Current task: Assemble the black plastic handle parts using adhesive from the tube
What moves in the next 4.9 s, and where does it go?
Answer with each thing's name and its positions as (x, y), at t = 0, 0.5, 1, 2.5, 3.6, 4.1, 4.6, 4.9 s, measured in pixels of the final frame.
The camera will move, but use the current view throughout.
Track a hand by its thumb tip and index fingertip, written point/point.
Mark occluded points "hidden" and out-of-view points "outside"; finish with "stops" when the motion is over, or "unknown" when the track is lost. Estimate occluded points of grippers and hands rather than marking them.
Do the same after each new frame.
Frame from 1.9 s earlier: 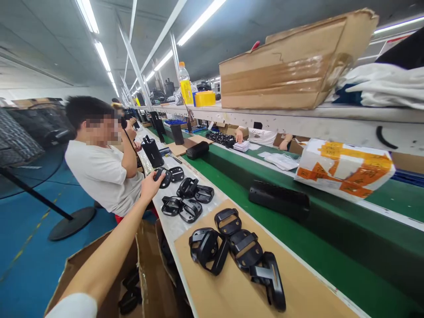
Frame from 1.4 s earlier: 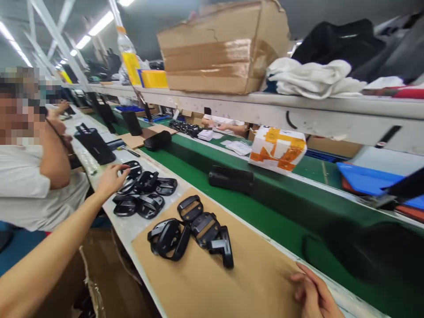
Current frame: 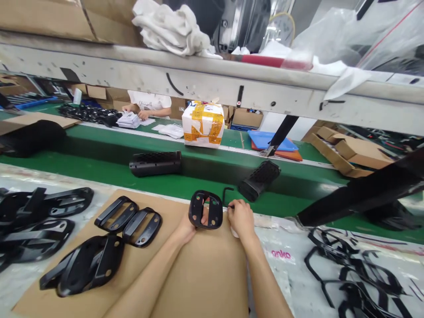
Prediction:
black plastic handle cap: (205, 210) (197, 212) (200, 215) (212, 231) (209, 220) (225, 214) (226, 218) (224, 219)
thin black strip: (225, 193) (207, 216) (207, 219) hidden hidden hidden hidden hidden
left hand: (204, 200)/(202, 220) (195, 196)/(198, 200) (197, 198)/(199, 202) (212, 211)/(212, 221) (202, 202)/(202, 216) (213, 211)/(219, 225) (214, 212)/(214, 227) (214, 211)/(213, 225)
right hand: (232, 206)/(229, 204) (215, 229)/(207, 223) (211, 236)/(199, 227) (212, 233)/(220, 215) (211, 237)/(224, 206) unknown

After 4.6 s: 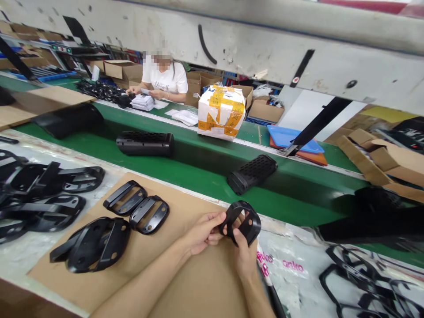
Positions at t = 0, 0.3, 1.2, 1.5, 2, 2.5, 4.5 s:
black plastic handle cap: (240, 223) (237, 223) (212, 219) (209, 210) (214, 223) (213, 222) (208, 223)
small hammer with white wrapped head: (268, 280) (268, 280) (268, 280) (268, 280) (252, 281) (222, 275) (225, 266)
left hand: (226, 212)/(224, 227) (226, 211)/(222, 225) (210, 199)/(201, 210) (206, 195)/(196, 207) (217, 206)/(203, 219) (216, 204)/(206, 219) (208, 199)/(200, 212)
right hand: (236, 227)/(234, 213) (231, 228)/(233, 211) (210, 240)/(225, 208) (245, 230)/(241, 226) (245, 260)/(247, 262) (226, 260)/(232, 241) (232, 263)/(231, 249)

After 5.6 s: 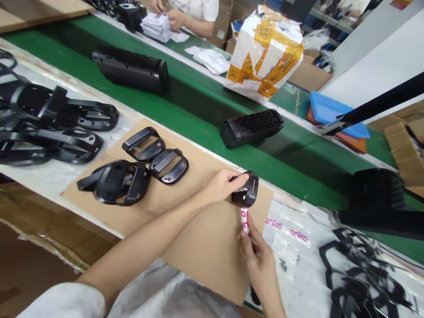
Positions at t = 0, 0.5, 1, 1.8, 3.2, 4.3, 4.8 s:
black plastic handle cap: (244, 189) (246, 191) (245, 189) (232, 191) (245, 188) hidden (249, 186)
small hammer with white wrapped head: (247, 237) (264, 241) (251, 239) hidden (259, 231) (256, 212) (264, 224)
left hand: (249, 175)/(239, 190) (250, 176)/(240, 191) (250, 177)/(240, 191) (230, 161)/(213, 177) (246, 174)/(236, 187) unknown

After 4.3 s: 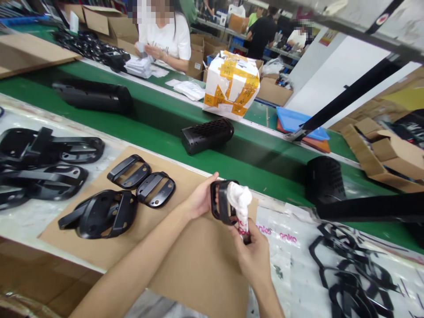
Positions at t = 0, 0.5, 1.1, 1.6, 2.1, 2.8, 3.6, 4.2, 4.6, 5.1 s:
black plastic handle cap: hidden (232, 197) (225, 196) (224, 197) (214, 197) (215, 201) (230, 207) (243, 201) (230, 187) (230, 210)
small hammer with white wrapped head: (244, 221) (253, 232) (243, 241) (256, 239) (254, 231) (260, 224) stops
right hand: (230, 224)/(232, 226) (251, 209)/(247, 209) (239, 222)/(233, 214) (248, 220)/(239, 216) (250, 224)/(244, 215) (222, 204)/(215, 201) (238, 197)/(237, 185) (252, 193)/(249, 186) (241, 203)/(249, 182) (235, 197)/(231, 188)

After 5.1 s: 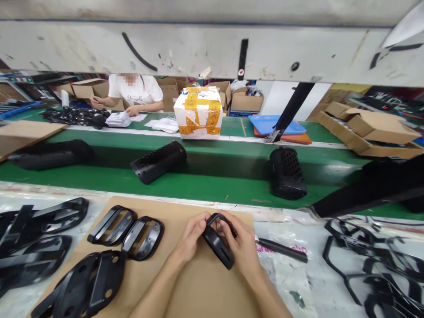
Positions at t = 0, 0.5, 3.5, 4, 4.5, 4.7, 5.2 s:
black plastic handle cap: (113, 225) (113, 225) (111, 206) (154, 207) (195, 208) (196, 210) (206, 211)
thin black strip: hidden hidden hidden hidden (335, 247) (312, 238) (218, 210)
left hand: (207, 222)/(212, 234) (216, 225)/(214, 238) (98, 203)/(105, 196) unknown
right hand: (222, 223)/(218, 212) (224, 224)/(216, 220) (221, 221)/(220, 220) (224, 218)/(218, 225) (322, 252)/(337, 265) (313, 251)/(319, 257) (223, 232)/(218, 230)

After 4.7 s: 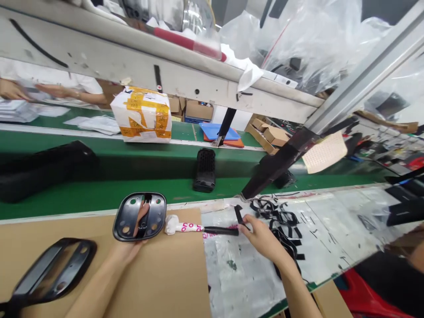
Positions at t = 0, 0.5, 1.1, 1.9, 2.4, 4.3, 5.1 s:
black plastic handle cap: (140, 216) (148, 215) (155, 221) (169, 230) (166, 235) (176, 234) (158, 223)
small hammer with white wrapped head: (203, 229) (203, 229) (203, 229) (203, 229) (203, 229) (203, 229) (194, 238)
thin black strip: (238, 215) (162, 209) (151, 226) hidden hidden hidden hidden
left hand: (151, 218)/(149, 209) (143, 208)/(146, 207) (141, 205)/(150, 205) (165, 214)/(168, 218) (161, 212)/(161, 226) (162, 221)/(163, 236) (150, 211)/(144, 231)
right hand: (239, 224)/(242, 227) (166, 228)/(161, 228) (159, 240)/(143, 238) (167, 235)/(172, 211) (166, 239)/(168, 215) (165, 255)/(171, 218) (187, 241)/(187, 246)

